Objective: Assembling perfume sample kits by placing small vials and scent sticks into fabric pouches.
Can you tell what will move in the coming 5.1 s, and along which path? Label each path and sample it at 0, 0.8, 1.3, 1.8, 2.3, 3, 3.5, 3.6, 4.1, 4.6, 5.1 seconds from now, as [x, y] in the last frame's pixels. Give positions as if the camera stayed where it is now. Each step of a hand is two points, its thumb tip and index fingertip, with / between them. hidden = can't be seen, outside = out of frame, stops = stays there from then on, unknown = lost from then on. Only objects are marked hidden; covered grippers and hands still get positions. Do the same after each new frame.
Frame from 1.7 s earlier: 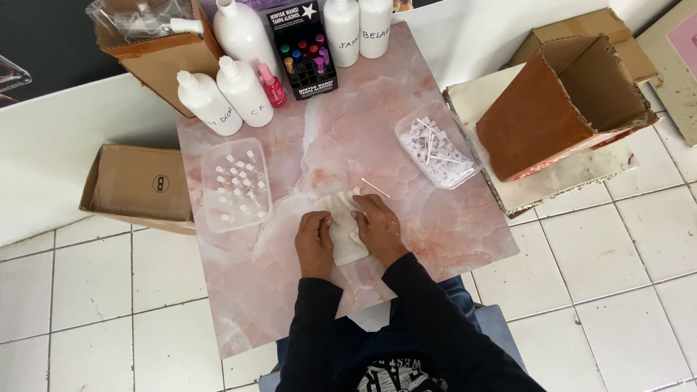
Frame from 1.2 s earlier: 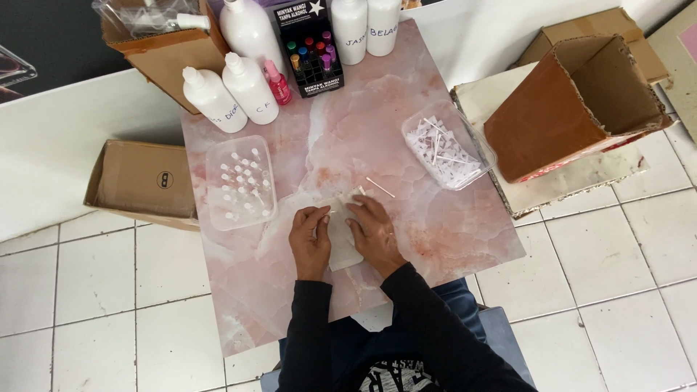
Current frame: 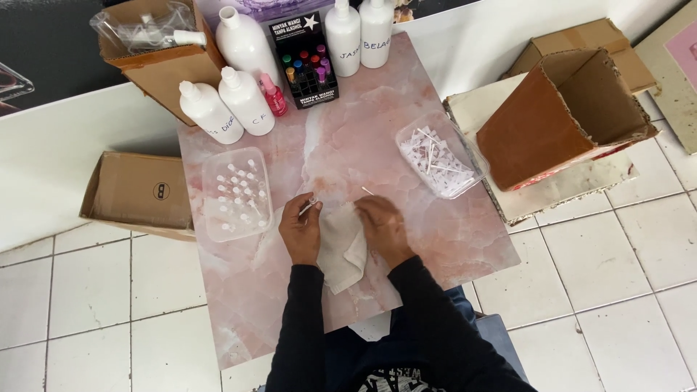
white cotton swab: [369, 192] [369, 187] [344, 191] [334, 194] [335, 195] stops
small clear glass vial: [309, 206] [316, 199] stops
left hand: [319, 202]/[312, 195] [323, 193]/[319, 184] [321, 197]/[316, 183] [325, 199]/[327, 189] [332, 198]/[327, 184] [332, 203]/[325, 192] stops
right hand: [357, 209]/[354, 203] [378, 189]/[380, 193] [350, 194]/[345, 194] [350, 196]/[339, 197] [342, 199]/[341, 198] stops

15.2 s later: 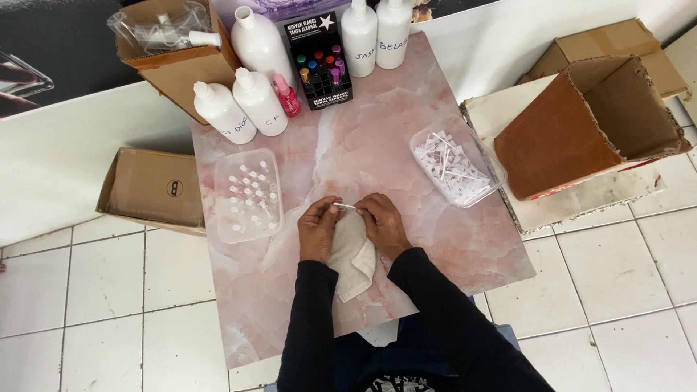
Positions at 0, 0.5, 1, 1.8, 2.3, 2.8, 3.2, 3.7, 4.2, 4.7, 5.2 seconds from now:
white cotton swab: [347, 206] [350, 206] [349, 205] [351, 209] [344, 207] [343, 208] [344, 208] [347, 207] [346, 209] [346, 209] [365, 192]
right hand: [358, 205]/[354, 208] [357, 205]/[354, 208] [360, 204]/[357, 206] [355, 207]/[353, 206] [355, 206]/[353, 207] [352, 212]/[349, 211] [356, 208]/[352, 207] [356, 207]/[354, 209] [358, 205]/[353, 208] [354, 209]/[350, 210] [372, 195]/[368, 195]

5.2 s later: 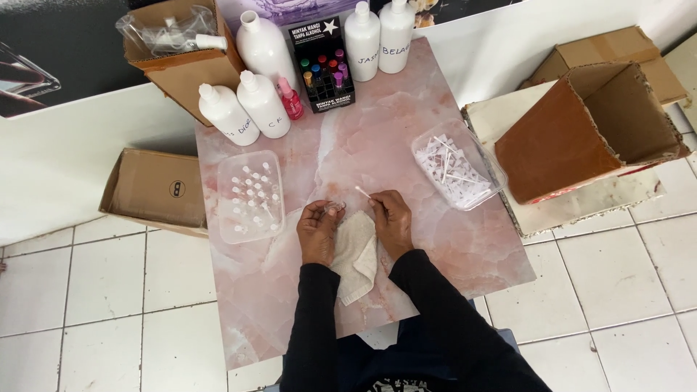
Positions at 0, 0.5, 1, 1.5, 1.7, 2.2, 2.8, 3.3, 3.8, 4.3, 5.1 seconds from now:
white cotton swab: [366, 195] [359, 197] [365, 199] [346, 208] [347, 210] [346, 209] [346, 202] [338, 185] [336, 181] [336, 178] [342, 175]
small clear glass vial: [333, 208] [335, 210] [338, 209] [335, 207] [334, 206] [335, 207] [330, 204] [322, 190] [322, 185] [322, 183] [326, 179]
left hand: [336, 208]/[328, 202] [338, 209]/[333, 200] [343, 210]/[336, 200] [343, 210]/[333, 199] [342, 210]/[332, 197] [343, 209]/[336, 200] [336, 202]/[332, 199] [329, 191]/[323, 178] [329, 186]/[327, 177] stops
right hand: [372, 198]/[368, 198] [357, 201]/[372, 174] [365, 199]/[377, 183] [355, 210]/[354, 206] [355, 212]/[350, 208] [359, 204]/[350, 205] [359, 202]/[352, 201] [353, 180]/[347, 181] [349, 179]/[343, 181] [348, 180]/[342, 179] [353, 175]/[350, 173]

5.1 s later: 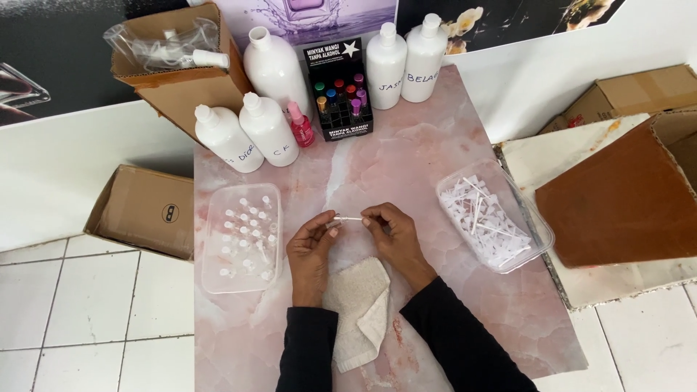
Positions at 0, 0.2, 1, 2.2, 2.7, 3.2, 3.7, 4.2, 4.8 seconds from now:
beige cloth: [358, 311] [358, 311] [358, 311] [358, 311] [360, 307] [367, 282] [356, 283] [368, 295] [374, 266]
white cotton swab: [351, 219] [347, 220] [365, 206] [379, 215] stops
small clear glass vial: [332, 221] [328, 224] [334, 219] [332, 229] [336, 256] [340, 247] [342, 262] [339, 251] [342, 250]
left hand: [338, 228]/[331, 214] [338, 229]/[330, 213] [336, 226]/[326, 220] [345, 234]/[333, 223] [345, 258]/[338, 245] [348, 255]/[337, 237] [357, 259]/[355, 248] [349, 256]/[336, 243] [352, 258]/[341, 244]
right hand: [364, 219]/[360, 216] [364, 219]/[357, 219] [374, 215]/[371, 207] [399, 219]/[401, 213] [377, 273]/[383, 272] [393, 248]/[388, 247] [348, 246]/[349, 240] [363, 289]/[373, 274] [387, 243]/[374, 249]

